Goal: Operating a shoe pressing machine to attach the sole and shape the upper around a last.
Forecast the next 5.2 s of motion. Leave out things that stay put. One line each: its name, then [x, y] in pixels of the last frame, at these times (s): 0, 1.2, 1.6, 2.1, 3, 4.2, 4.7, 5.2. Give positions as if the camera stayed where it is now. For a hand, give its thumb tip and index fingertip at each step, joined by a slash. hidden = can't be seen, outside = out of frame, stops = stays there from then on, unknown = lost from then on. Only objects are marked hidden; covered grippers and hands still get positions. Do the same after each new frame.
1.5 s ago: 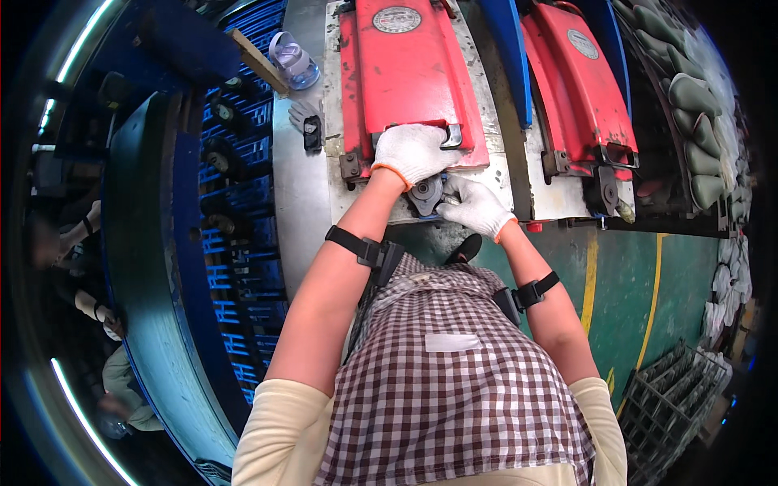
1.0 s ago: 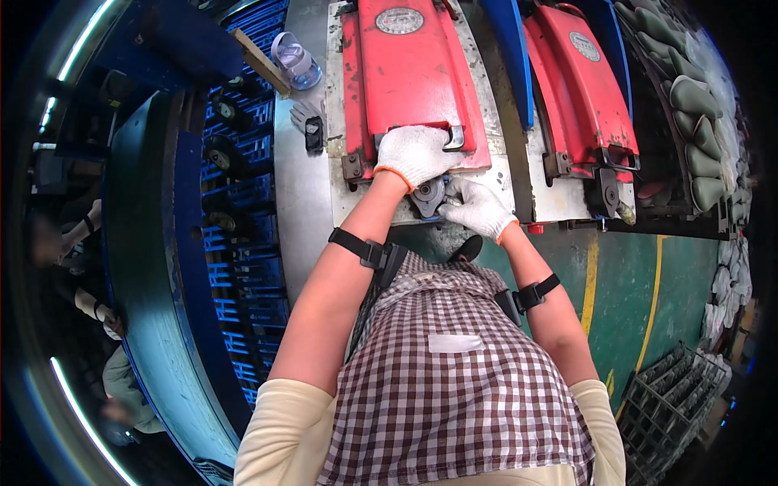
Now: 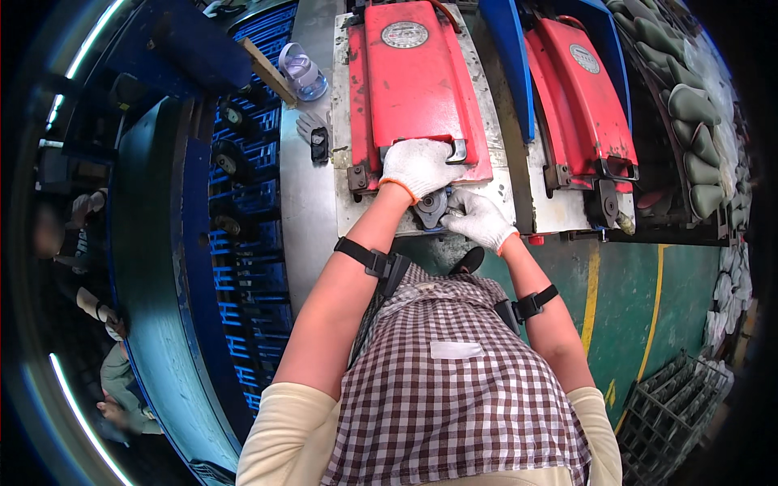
red press lid: [413, 90] [414, 90] [413, 89] [414, 88] [417, 86] [467, 33] stops
brass latch lever: [455, 211] [455, 211] [456, 210] [456, 210] [415, 234] [402, 240] stops
black leather shoe on last: hidden hidden hidden hidden hidden [425, 155] [375, 190] [362, 204]
left hand: [461, 173]/[441, 164] [461, 171]/[441, 162] [460, 172]/[441, 164] [462, 171]/[441, 163] [465, 163]/[445, 153] [336, 159]/[339, 144] [314, 171]/[352, 155] [294, 196]/[330, 177]
right hand: [445, 222]/[451, 212] [446, 221]/[451, 213] [446, 222]/[451, 214] [446, 221]/[450, 213] [398, 245]/[413, 268] [471, 146]/[448, 133] [441, 187]/[392, 193] [420, 202]/[380, 207]

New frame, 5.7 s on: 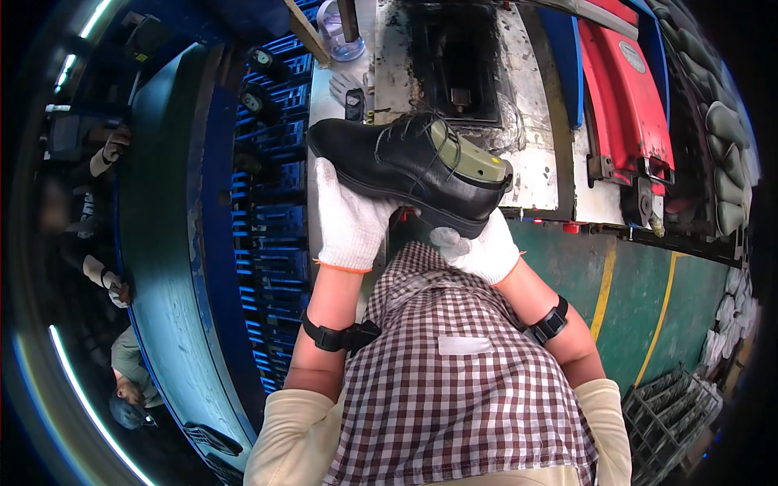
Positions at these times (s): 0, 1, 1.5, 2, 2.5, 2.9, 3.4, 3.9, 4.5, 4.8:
black leather shoe on last: [407, 168] [399, 200] [429, 215] [428, 228] [358, 204] [319, 202] [288, 214] [245, 184] [249, 191] [249, 191]
left hand: [319, 158]/[364, 133] [362, 180]/[353, 140] [412, 218]/[378, 141] [397, 229]/[347, 152] [280, 182]/[301, 168] [312, 209]/[332, 199] [294, 223]/[298, 218] [253, 199]/[236, 206] [250, 333]/[257, 330] [253, 327]/[261, 324]
right hand: [473, 181]/[433, 182] [464, 224]/[443, 208] [484, 226]/[458, 219] [490, 231]/[470, 221] [418, 191]/[389, 208] [362, 189]/[350, 198] [420, 169]/[419, 146] [455, 167]/[457, 162] [459, 164]/[461, 158] [461, 163]/[463, 158]

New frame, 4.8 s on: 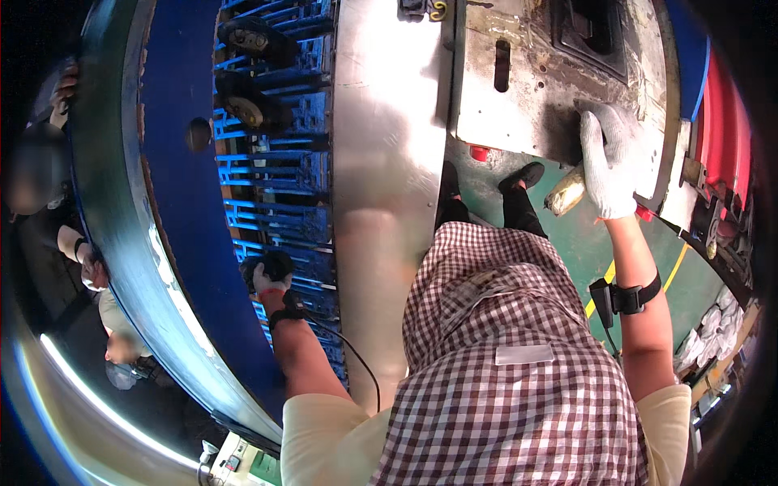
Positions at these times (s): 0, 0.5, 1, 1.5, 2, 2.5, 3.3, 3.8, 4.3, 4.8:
brass latch lever: [565, 192] [565, 192] [565, 192] [565, 192] [565, 192] [565, 192] [625, 187] [620, 196] stops
brass latch lever: [710, 244] [710, 244] [710, 244] [710, 244] [710, 244] [710, 244] [710, 244] [711, 234] [702, 245] [699, 265]
black leather shoe on last: [270, 267] [330, 183] outside outside outside hidden hidden hidden hidden hidden
left hand: [258, 261]/[267, 255] [329, 238]/[337, 204] outside unknown
right hand: [589, 117]/[590, 110] [559, 129]/[564, 106] [632, 12]/outside [564, 3]/outside [622, 41]/[634, 28] [562, 199]/[544, 180] [637, 187]/[611, 172] [716, 228]/[713, 227] [703, 235]/[710, 234] [709, 215]/[710, 208]

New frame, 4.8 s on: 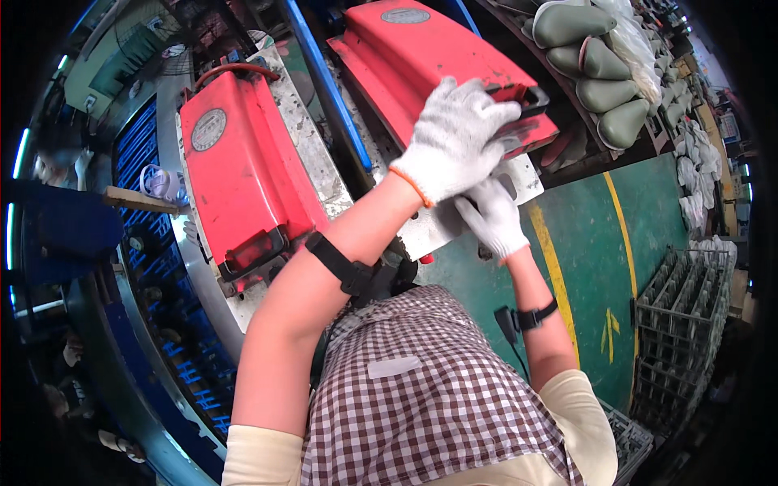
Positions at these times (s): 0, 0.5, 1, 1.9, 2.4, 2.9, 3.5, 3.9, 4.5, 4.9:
red press lid: [438, 70] [513, 21] [440, 20] stops
black leather shoe on last: hidden [445, 109] [387, 223] [321, 291] [314, 295] [309, 309] [303, 323] [284, 330] [246, 345] [244, 349]
left hand: [495, 143]/[513, 110] [492, 0]/outside [277, 179]/[274, 155] [216, 253]/[234, 236] [207, 260]/[223, 242] [213, 275]/[224, 259] [209, 293]/[220, 275] [223, 327]/[228, 298] [232, 359]/[238, 327] [236, 364]/[239, 331]
right hand: [463, 199]/[465, 189] [441, 101]/[450, 83] [447, 229]/[418, 221] [363, 317]/[343, 293] [343, 340]/[327, 318] [348, 322]/[319, 330] [345, 334]/[317, 336] [320, 349]/[299, 338] [279, 338]/[271, 331] [274, 343]/[265, 337]

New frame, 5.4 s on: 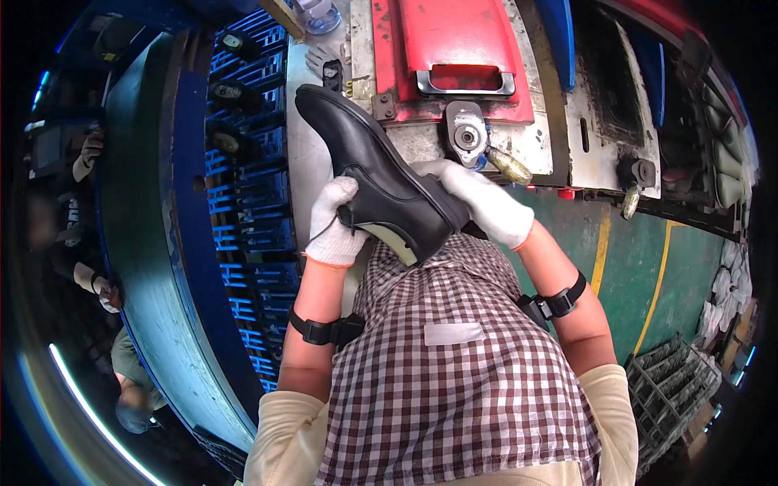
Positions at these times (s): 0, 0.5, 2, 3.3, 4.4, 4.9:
black leather shoe on last: [381, 176] [362, 180] [237, 180] hidden hidden hidden
black leather shoe on last: hidden hidden hidden [378, 140] [616, 76] hidden
left hand: [344, 184]/[363, 156] [318, 181]/[343, 158] [240, 196]/[217, 218] [368, 193]/[385, 130] unknown
right hand: [443, 174]/[413, 173] [424, 187]/[399, 166] [500, 146]/[492, 126] [475, 202]/[464, 142] [607, 87]/[615, 70] [614, 94]/[631, 86]

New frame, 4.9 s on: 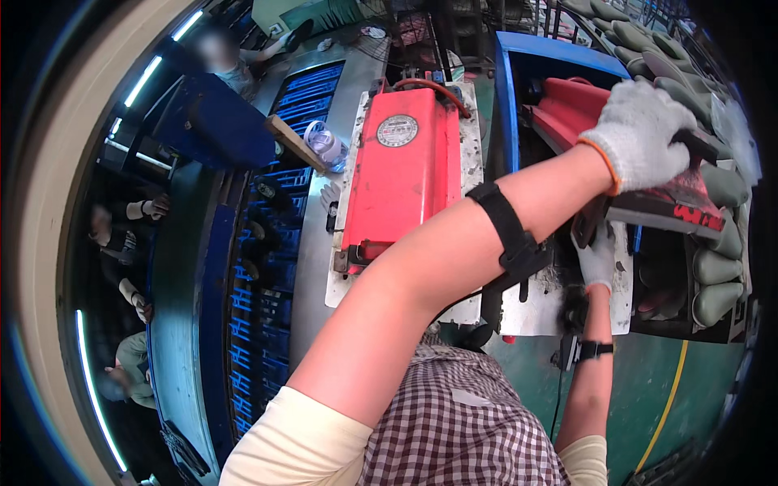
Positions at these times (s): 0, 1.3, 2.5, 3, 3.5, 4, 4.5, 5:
red press lid: [626, 152] [577, 192] [571, 190] stops
brass latch lever: hidden hidden [341, 323] [331, 332] [326, 333] [324, 335] [339, 334] [354, 331]
brass latch lever: [568, 350] [606, 335] [598, 338] stops
left hand: [683, 156]/[683, 129] [568, 298]/[594, 288] [424, 274]/[410, 262] stops
right hand: [577, 233]/[602, 217] [601, 347]/[591, 342] [409, 312]/[423, 298] [411, 311]/[421, 297] [413, 310]/[422, 295] [411, 310]/[422, 295] [406, 311]/[415, 296] [410, 311]/[425, 295]

